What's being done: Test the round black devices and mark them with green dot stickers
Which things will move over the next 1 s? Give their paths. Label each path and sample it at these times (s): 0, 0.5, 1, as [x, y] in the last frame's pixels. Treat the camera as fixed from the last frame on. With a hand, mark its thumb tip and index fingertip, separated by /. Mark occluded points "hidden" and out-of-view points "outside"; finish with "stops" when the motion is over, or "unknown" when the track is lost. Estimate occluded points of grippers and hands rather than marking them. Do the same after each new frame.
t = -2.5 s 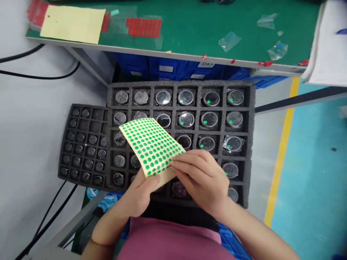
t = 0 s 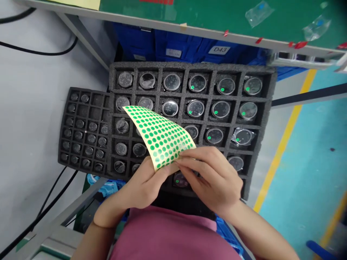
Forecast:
yellow sheet of green dot stickers: [162, 139] [121, 130] [131, 136]
left hand: [175, 166]/[183, 158] [115, 136]/[118, 135] [129, 145]/[135, 151]
right hand: [181, 162]/[178, 164] [159, 177]/[157, 183] [157, 173]/[157, 175]

